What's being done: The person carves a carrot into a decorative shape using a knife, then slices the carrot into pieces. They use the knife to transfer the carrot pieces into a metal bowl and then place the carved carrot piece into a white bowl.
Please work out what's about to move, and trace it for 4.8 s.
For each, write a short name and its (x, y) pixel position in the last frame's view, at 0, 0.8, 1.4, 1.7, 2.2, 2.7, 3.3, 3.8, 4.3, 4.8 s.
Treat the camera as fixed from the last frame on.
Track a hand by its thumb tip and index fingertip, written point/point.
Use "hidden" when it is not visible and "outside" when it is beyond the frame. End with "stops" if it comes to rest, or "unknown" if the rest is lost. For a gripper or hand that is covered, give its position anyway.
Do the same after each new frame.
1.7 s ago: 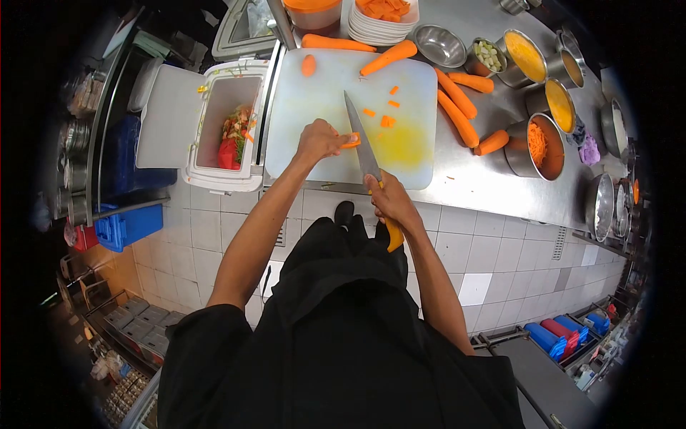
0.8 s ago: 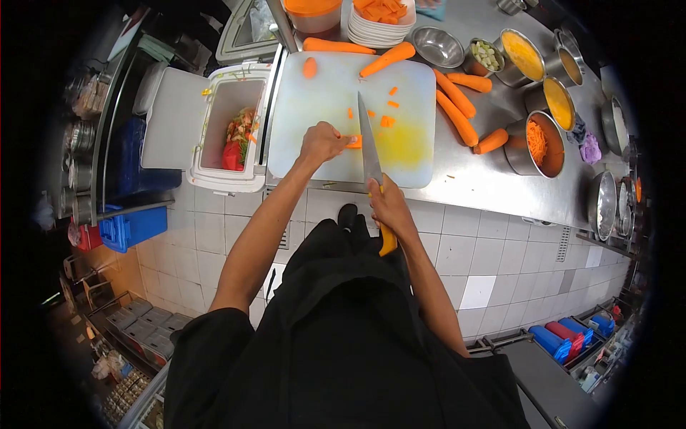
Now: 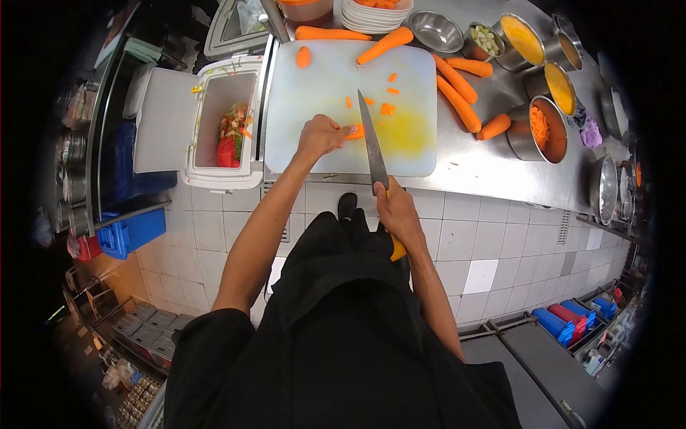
yellow-handled knife: (378, 174) (379, 172) (379, 168) (380, 164) (381, 159) (401, 153) (390, 169) (381, 172) (378, 169) (403, 170)
carved carrot piece: (355, 132) (355, 132) (355, 132) (355, 131) (353, 132) (352, 103) (355, 131) stops
left hand: (354, 129)/(336, 142) (355, 129)/(336, 139) (353, 128)/(334, 143) (354, 128)/(335, 143) (353, 128)/(335, 138) (378, 117)/(351, 105) (354, 128)/(334, 132) (359, 129)/(337, 139) stops
right hand: (378, 183)/(384, 192) (378, 181)/(382, 191) (378, 177)/(379, 191) (376, 170)/(379, 180) (374, 165)/(374, 171) (389, 159)/(387, 165) (385, 183)/(386, 192) (380, 185)/(386, 189) (376, 182)/(383, 185) (395, 184)/(398, 188)

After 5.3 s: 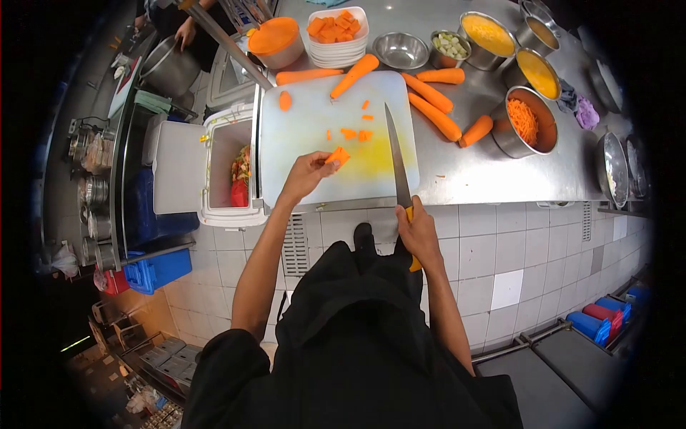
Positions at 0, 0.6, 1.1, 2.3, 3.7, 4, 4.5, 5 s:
yellow-handled knife: (402, 187) (391, 174) (385, 152) (352, 134) stops
carved carrot piece: (338, 159) (316, 156) (300, 145) (298, 156) (303, 161) (314, 156) stops
left hand: (337, 164)/(337, 158) (313, 165)/(316, 150) (310, 154)/(299, 130) (314, 175)/(295, 137) (306, 183)/(302, 136) (311, 172)/(314, 136) (292, 158)/(304, 131) (311, 171)/(303, 136)
right hand: (399, 208)/(406, 209) (396, 202)/(407, 187) (392, 191)/(405, 167) (480, 413)/outside (318, 151)/(319, 146) (349, 139)/(332, 140) (344, 152)/(335, 146) (331, 161)/(331, 150)

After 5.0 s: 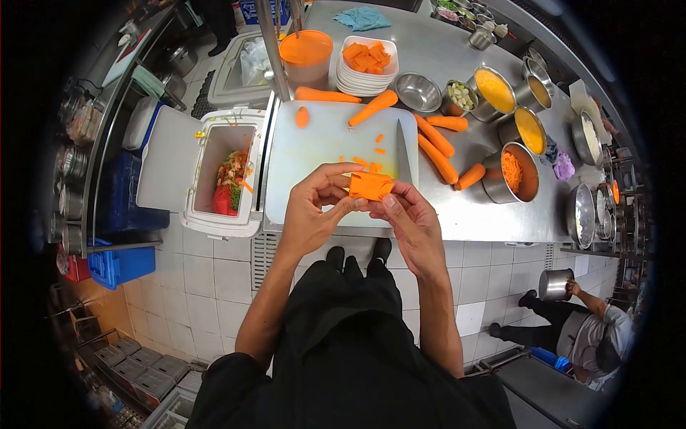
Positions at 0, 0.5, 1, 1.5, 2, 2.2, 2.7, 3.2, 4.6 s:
yellow-handled knife: (404, 175) (404, 175) (404, 175) (404, 175) (404, 175) (404, 175) (404, 175) (404, 192) (347, 231)
carved carrot piece: (371, 187) (367, 188) (368, 188) (369, 188) (370, 188) (367, 187) (363, 185) (325, 186) (326, 184)
left hand: (364, 202)/(359, 167) (359, 206)/(355, 168) (359, 203)/(355, 168) (363, 205)/(355, 168) (364, 207)/(356, 170) (362, 204)/(354, 169) (359, 201)/(349, 167) (323, 198)/(318, 178) (324, 185)/(326, 179)
right hand: (387, 196)/(379, 184) (381, 200)/(373, 184) (383, 200)/(376, 188) (385, 201)/(378, 187) (385, 204)/(383, 188) (385, 202)/(382, 188) (380, 208)/(383, 184) (397, 229)/(413, 214) (349, 257)/(357, 250)

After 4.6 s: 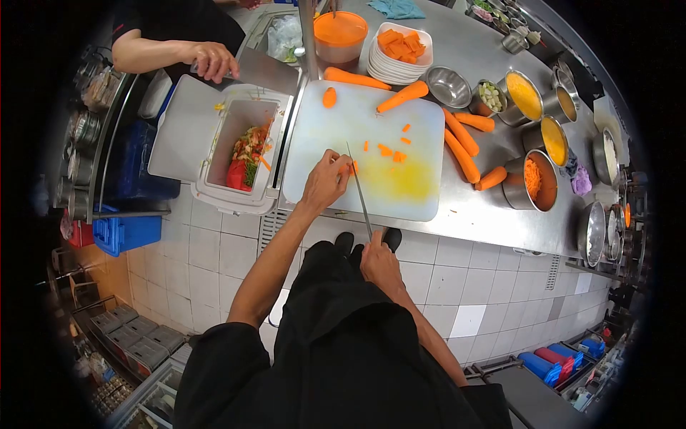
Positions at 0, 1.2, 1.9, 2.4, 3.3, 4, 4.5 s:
yellow-handled knife: (366, 218) (367, 217) (383, 225) (383, 224) (429, 213) (432, 219) (433, 218)
carved carrot piece: (349, 167) (345, 168) (345, 162) (335, 172) (341, 140) (345, 147) (349, 142)
left hand: (347, 169)/(350, 163) (347, 170)/(347, 160) (354, 173)/(339, 156) (327, 188)/(328, 154) (345, 152)/(338, 132) (403, 164)/(401, 152) (362, 151)/(360, 140)
right hand: (364, 245)/(373, 238) (368, 240)/(376, 237) (385, 245)/(392, 244) (385, 242)/(394, 242) (420, 230)/(427, 236) (423, 237)/(430, 239) (421, 238)/(430, 237)

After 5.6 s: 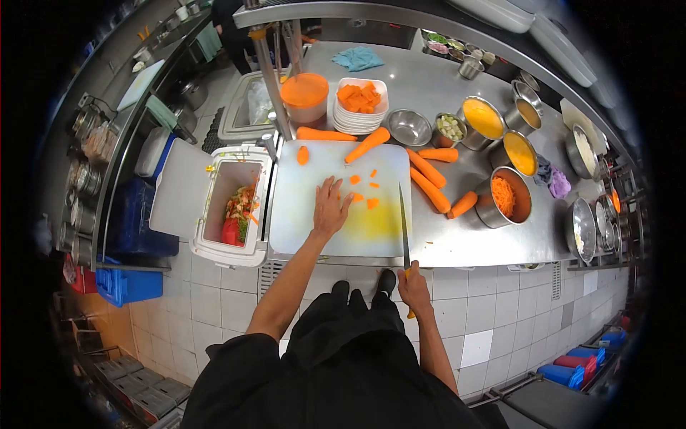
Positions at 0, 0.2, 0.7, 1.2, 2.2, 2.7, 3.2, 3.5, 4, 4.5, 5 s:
yellow-handled knife: (406, 251) (406, 253) (412, 252) (302, 238) (266, 203) (263, 211) (261, 219) stops
steel cleaver: (270, 148) (270, 148) (270, 148) (270, 148) (268, 150) (250, 174) (384, 214) (416, 237) (418, 235) (399, 232) (390, 234)
small carrot trimmings: (364, 198) (368, 197) (378, 191) (376, 190) (376, 190) (376, 190) (376, 190) (376, 190) (376, 190) (373, 206) (374, 206)
left hand: (350, 196)/(340, 181) (372, 196)/(362, 178) (391, 189)/(389, 180) (212, 240)/(220, 237) (275, 153)/(266, 147) (263, 179)/(256, 163) (350, 270)/(352, 266) (373, 198)/(373, 189) (370, 191)/(372, 181) (363, 209)/(364, 208) (363, 208)/(367, 204)
right hand: (399, 270)/(410, 268) (399, 270)/(409, 270) (403, 271)/(410, 264) (306, 251)/(308, 241) (250, 215)/(259, 211) (290, 186)/(280, 205) (382, 225)/(375, 228) (415, 258)/(418, 252) (417, 251)/(425, 245) (401, 255)/(408, 249) (391, 257)/(397, 252)

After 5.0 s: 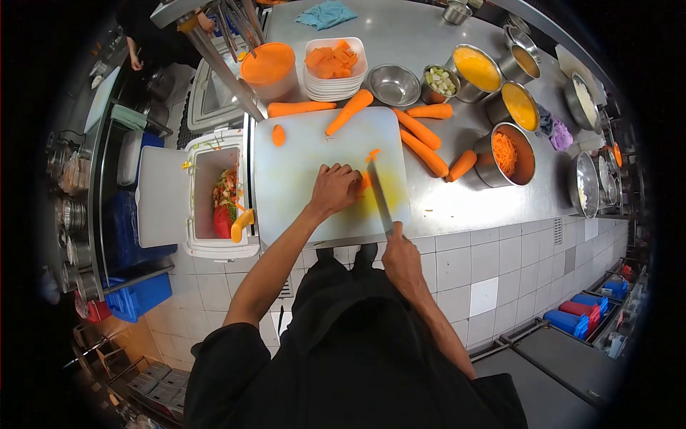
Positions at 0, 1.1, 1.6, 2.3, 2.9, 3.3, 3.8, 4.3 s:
steel cleaver: (386, 214) (406, 217) (398, 224) (413, 222) (409, 220) (405, 218) (398, 220) (394, 220)
small carrot trimmings: (364, 180) (375, 183) (371, 174) (383, 184) (385, 185) (379, 178) (374, 174) (371, 174)
left hand: (353, 186)/(356, 181) (374, 179)/(375, 177) (373, 190)/(369, 191) (388, 184)/(387, 184) (383, 183)/(382, 183) (381, 183)/(382, 181) (371, 187)/(373, 186) (368, 187)/(368, 185)
right hand: (389, 238)/(395, 233) (409, 239)/(414, 234) (402, 248)/(407, 243) (418, 241)/(423, 232) (411, 242)/(417, 238) (408, 237)/(415, 234) (405, 241)/(410, 238) (403, 246)/(404, 237)

